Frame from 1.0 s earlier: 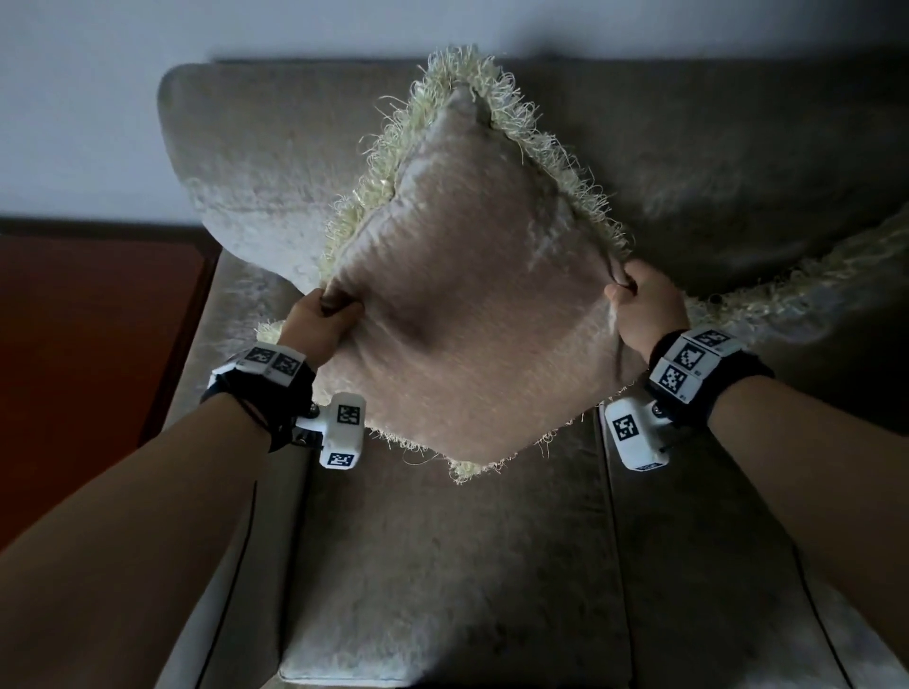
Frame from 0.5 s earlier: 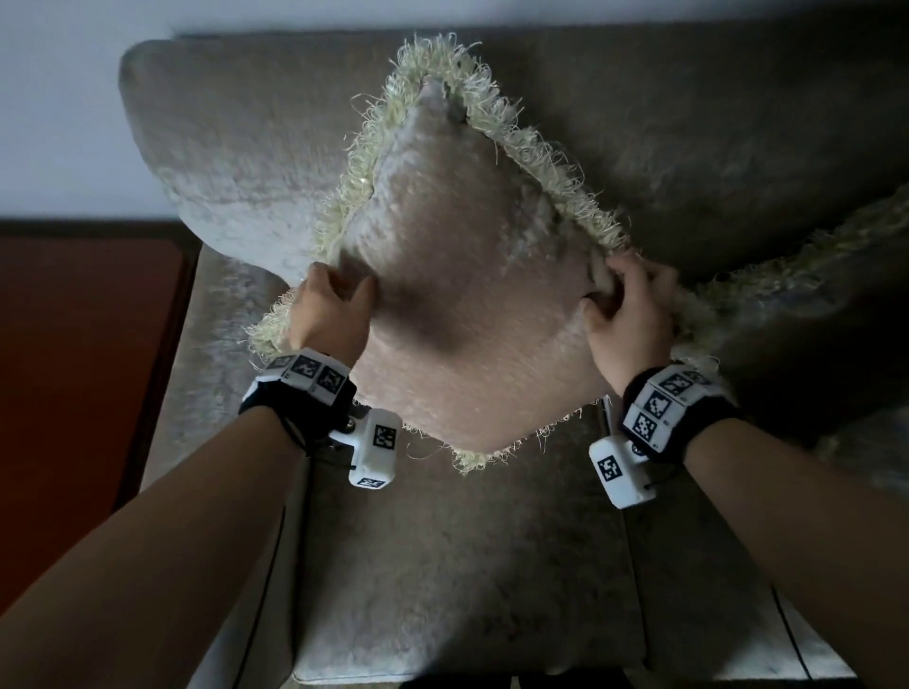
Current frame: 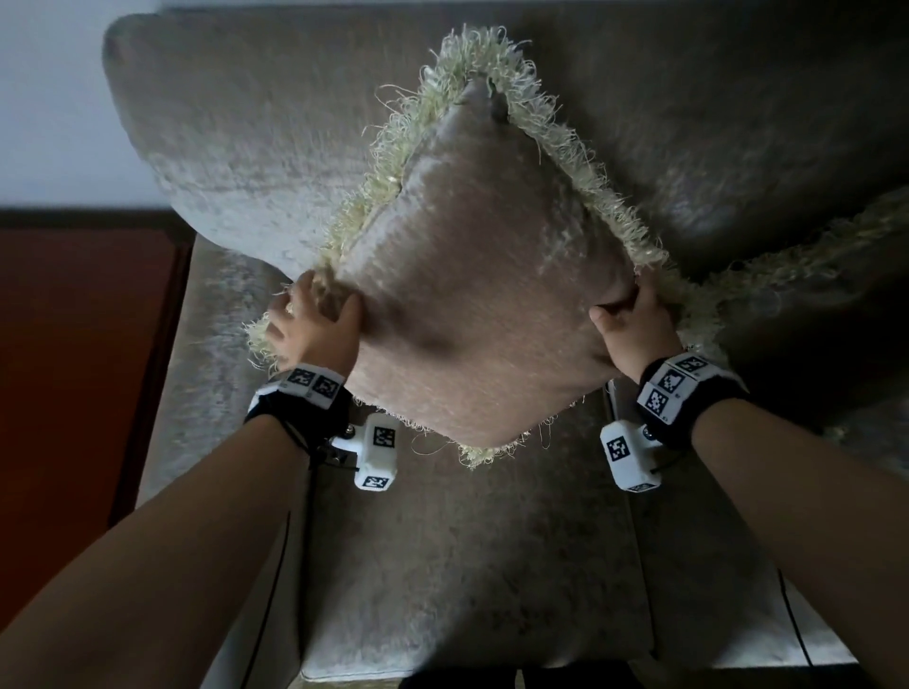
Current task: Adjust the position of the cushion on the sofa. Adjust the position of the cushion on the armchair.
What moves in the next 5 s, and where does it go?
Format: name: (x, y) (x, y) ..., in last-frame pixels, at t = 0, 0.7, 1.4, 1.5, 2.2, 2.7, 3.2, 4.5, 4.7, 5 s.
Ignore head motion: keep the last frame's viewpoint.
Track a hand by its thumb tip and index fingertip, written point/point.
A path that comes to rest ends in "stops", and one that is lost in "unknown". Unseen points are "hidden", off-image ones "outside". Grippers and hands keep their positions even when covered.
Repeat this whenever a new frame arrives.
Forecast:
beige fringed velvet cushion: (480, 267) (485, 273) (502, 315) (502, 315) (502, 315) hidden hidden hidden hidden hidden
left hand: (363, 299)/(322, 275) (343, 295)/(342, 314) (342, 352)/(311, 328) (327, 355)/(290, 334) unknown
right hand: (592, 307)/(633, 271) (618, 317)/(621, 318) (593, 332)/(627, 282) (576, 321)/(615, 262) unknown

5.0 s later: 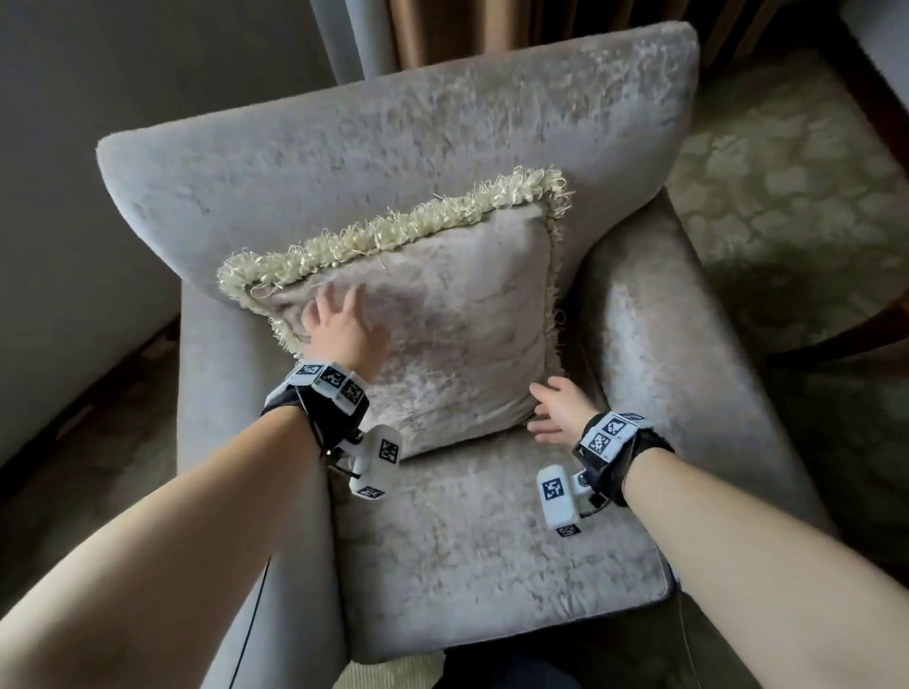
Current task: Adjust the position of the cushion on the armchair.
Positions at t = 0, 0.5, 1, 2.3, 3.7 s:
beige fringed velvet cushion: (433, 324) (448, 317) (445, 318) (431, 274) (434, 280)
left hand: (380, 325)/(361, 282) (381, 310)/(346, 278) (376, 311)/(340, 304) (308, 324)/(309, 328) (308, 357)/(301, 359)
right hand: (530, 384)/(549, 377) (497, 371)/(512, 390) (516, 384)/(516, 384) (549, 302)/(559, 300) (559, 290)/(570, 290)

